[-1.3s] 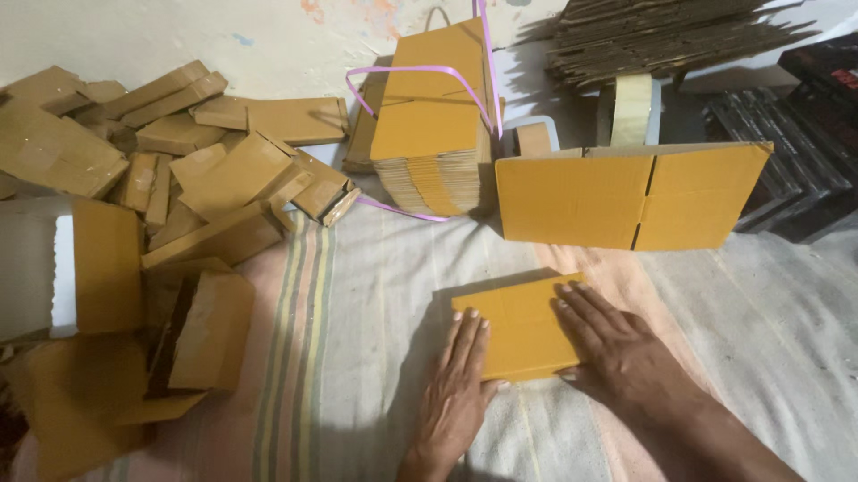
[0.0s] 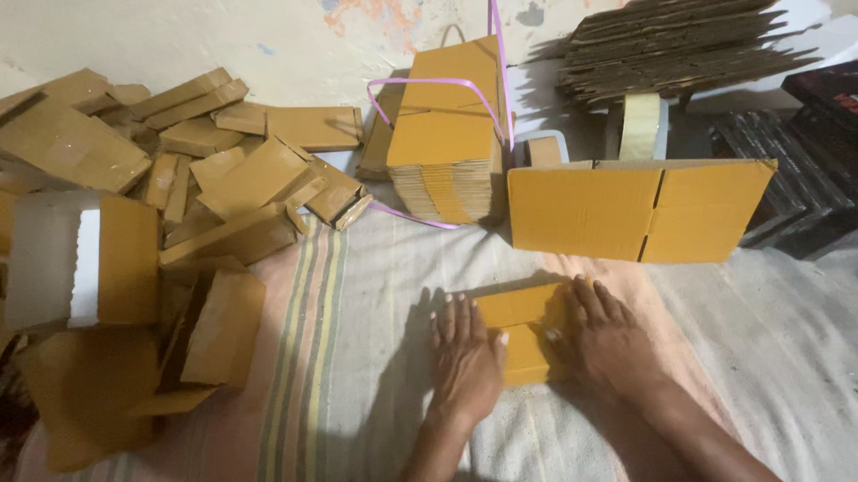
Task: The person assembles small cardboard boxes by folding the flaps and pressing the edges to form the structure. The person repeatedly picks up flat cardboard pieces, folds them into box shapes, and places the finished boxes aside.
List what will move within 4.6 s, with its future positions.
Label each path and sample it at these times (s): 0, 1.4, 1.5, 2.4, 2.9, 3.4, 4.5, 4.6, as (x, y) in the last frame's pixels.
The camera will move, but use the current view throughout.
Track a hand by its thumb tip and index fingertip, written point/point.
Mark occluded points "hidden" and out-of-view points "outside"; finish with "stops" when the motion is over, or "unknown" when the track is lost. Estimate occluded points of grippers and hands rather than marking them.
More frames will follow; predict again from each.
small yellow-brown cardboard box: (526, 335) (541, 340) (541, 339) (545, 344) (555, 344) stops
left hand: (500, 331)/(468, 300) (516, 313)/(496, 306) (513, 308)/(497, 305) (540, 318)/(486, 288) (517, 308)/(496, 303) (521, 306)/(498, 306) (532, 313)/(494, 301) (520, 302)/(496, 294)
right hand: (554, 329)/(576, 279) (549, 316)/(577, 287) (561, 309)/(577, 283) (565, 311)/(593, 294) (581, 304)/(602, 292) (573, 315)/(606, 300) (570, 311)/(606, 287) (589, 302)/(606, 286)

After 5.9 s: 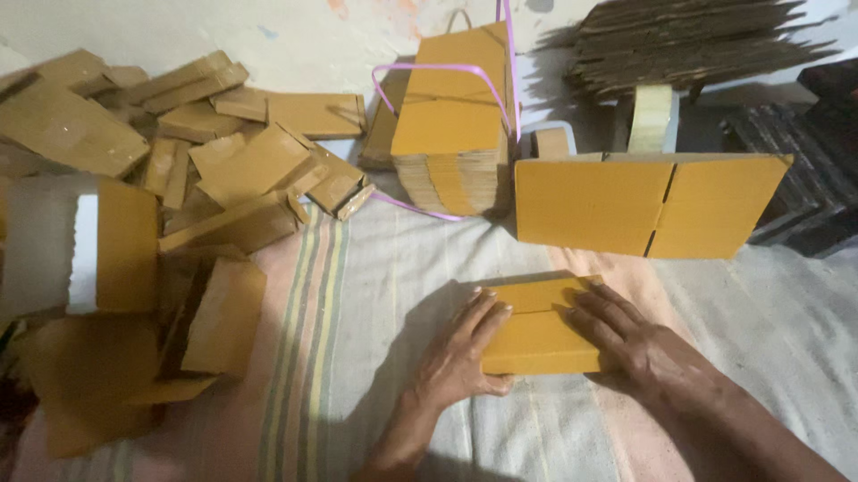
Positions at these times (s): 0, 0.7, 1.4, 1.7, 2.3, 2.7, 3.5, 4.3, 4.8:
small yellow-brown cardboard box: (542, 323) (546, 338) (551, 350) (544, 350) stops
left hand: (505, 385)/(500, 310) (456, 290)/(467, 306) (458, 308)/(460, 297) (491, 313)/(477, 285) (538, 320)/(515, 306) (526, 296)/(507, 303) (505, 295)/(493, 305) (501, 293)/(495, 313) (514, 297)/(505, 313)
right hand: (590, 367)/(565, 304) (583, 336)/(585, 297) (477, 343)/(486, 295) (522, 311)/(535, 270) (575, 325)/(590, 298) (571, 306)/(579, 285) (530, 313)/(545, 307) (564, 290)/(575, 285) (558, 314)/(564, 300)

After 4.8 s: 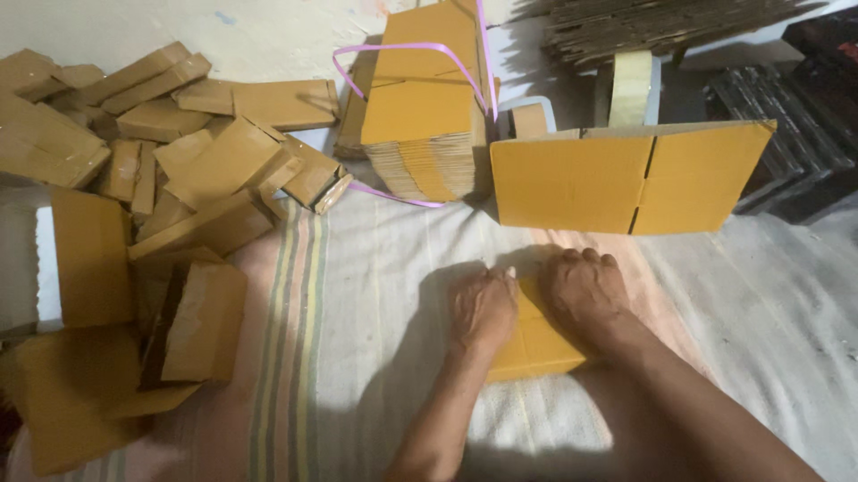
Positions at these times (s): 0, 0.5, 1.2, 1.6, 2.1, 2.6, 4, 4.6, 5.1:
left hand: (509, 273)/(501, 290) (507, 281)/(493, 277) (545, 389)/(525, 301) (516, 379)/(494, 304) (532, 375)/(515, 305) (503, 314)/(489, 280) (515, 303)/(443, 278) (498, 301)/(451, 286) (495, 300)/(449, 289)
right hand: (555, 288)/(560, 273) (536, 289)/(554, 271) (535, 382)/(537, 275) (571, 372)/(559, 286) (568, 363)/(550, 302) (564, 321)/(553, 270) (540, 295)/(608, 252) (549, 288)/(588, 245) (540, 288)/(581, 262)

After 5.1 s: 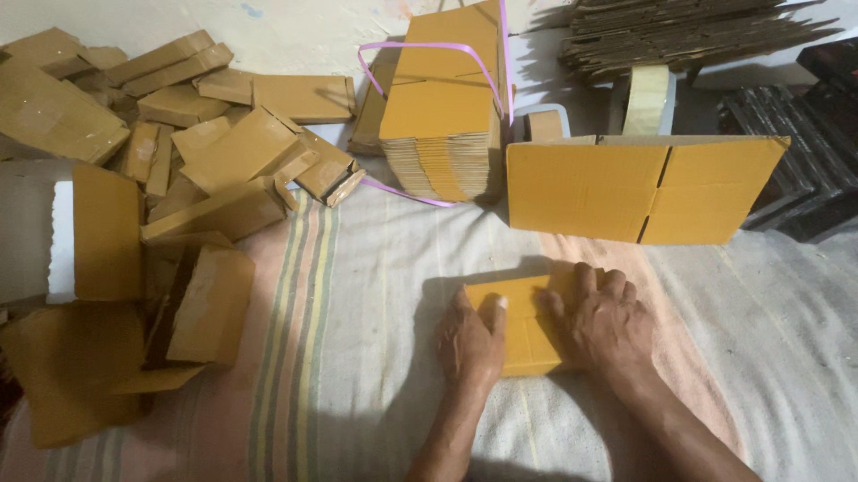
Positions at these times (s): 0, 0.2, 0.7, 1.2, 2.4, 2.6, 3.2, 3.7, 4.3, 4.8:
left hand: (501, 302)/(456, 289) (486, 297)/(460, 287) (485, 299)/(460, 290) (521, 308)/(464, 270) (512, 292)/(480, 287) (507, 292)/(479, 282) (516, 297)/(482, 290) (496, 291)/(484, 284) (495, 290)/(480, 280) (515, 297)/(479, 285)
right hand: (547, 292)/(588, 270) (560, 290)/(591, 276) (560, 299)/(590, 276) (550, 299)/(592, 282) (561, 289)/(590, 280) (556, 292)/(590, 277) (545, 295)/(590, 282) (569, 285)/(590, 276) (552, 287)/(587, 276) (553, 296)/(589, 284)

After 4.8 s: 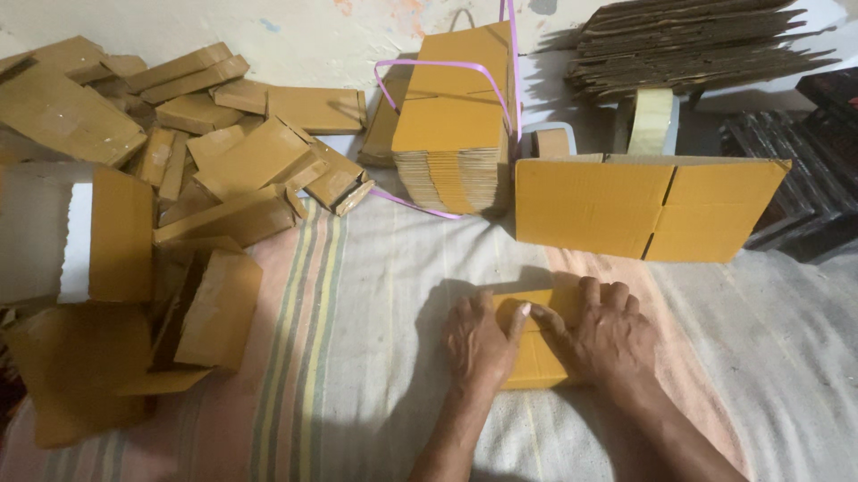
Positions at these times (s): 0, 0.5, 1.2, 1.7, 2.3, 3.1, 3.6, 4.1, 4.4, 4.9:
small yellow-brown cardboard box: (542, 337) (543, 337) (542, 336) (493, 322) hidden hidden hidden hidden hidden hidden
small yellow-brown cardboard box: (643, 208) (643, 208) (643, 208) (643, 208) (643, 208) (585, 282) (545, 303) (519, 278) (525, 281) (525, 289)
left hand: (520, 310)/(484, 297) (520, 311)/(490, 295) (503, 318)/(477, 291) (426, 308)/(440, 288) (438, 310)/(452, 293) (426, 312)/(406, 279) (421, 292)/(431, 289) (436, 290)/(432, 266) (451, 298)/(426, 269) (471, 298)/(449, 252)
right hand: (558, 310)/(594, 299) (576, 308)/(593, 287) (597, 343)/(611, 295) (554, 333)/(562, 303) (445, 296)/(422, 258) (569, 275)/(565, 261) (672, 257)/(651, 235) (596, 229)/(573, 216) (588, 220)/(574, 216) (582, 265)/(588, 233)

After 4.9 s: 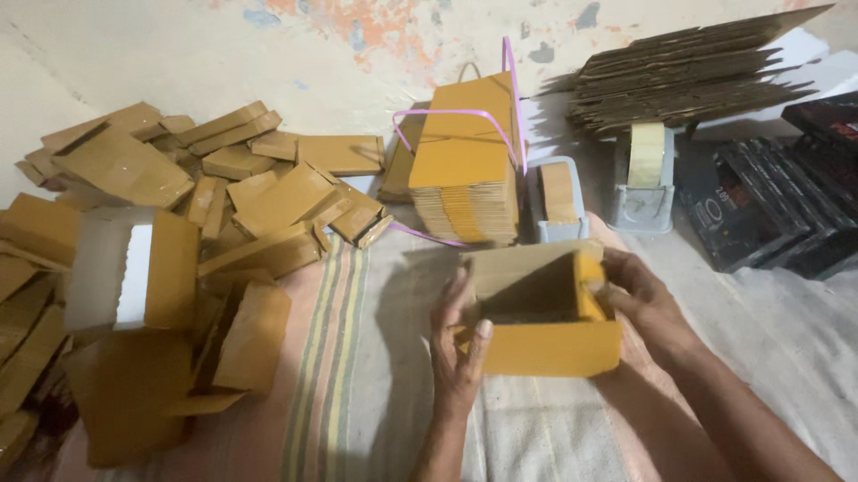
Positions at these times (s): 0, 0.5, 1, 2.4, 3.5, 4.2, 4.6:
small yellow-brown cardboard box: (539, 313) (540, 316) (545, 319) (553, 333) (549, 334) (552, 332) (556, 332)
left hand: (487, 322)/(465, 280) (496, 313)/(482, 299) (493, 309)/(469, 273) (495, 314)/(488, 285) (520, 284)/(509, 292) (541, 304)/(539, 290) (542, 282)/(531, 291)
right hand: (593, 290)/(598, 260) (601, 280)/(601, 261) (595, 281)/(604, 265) (553, 305)/(565, 264) (551, 296)/(570, 290) (560, 301)/(570, 289) (565, 294)/(583, 289)

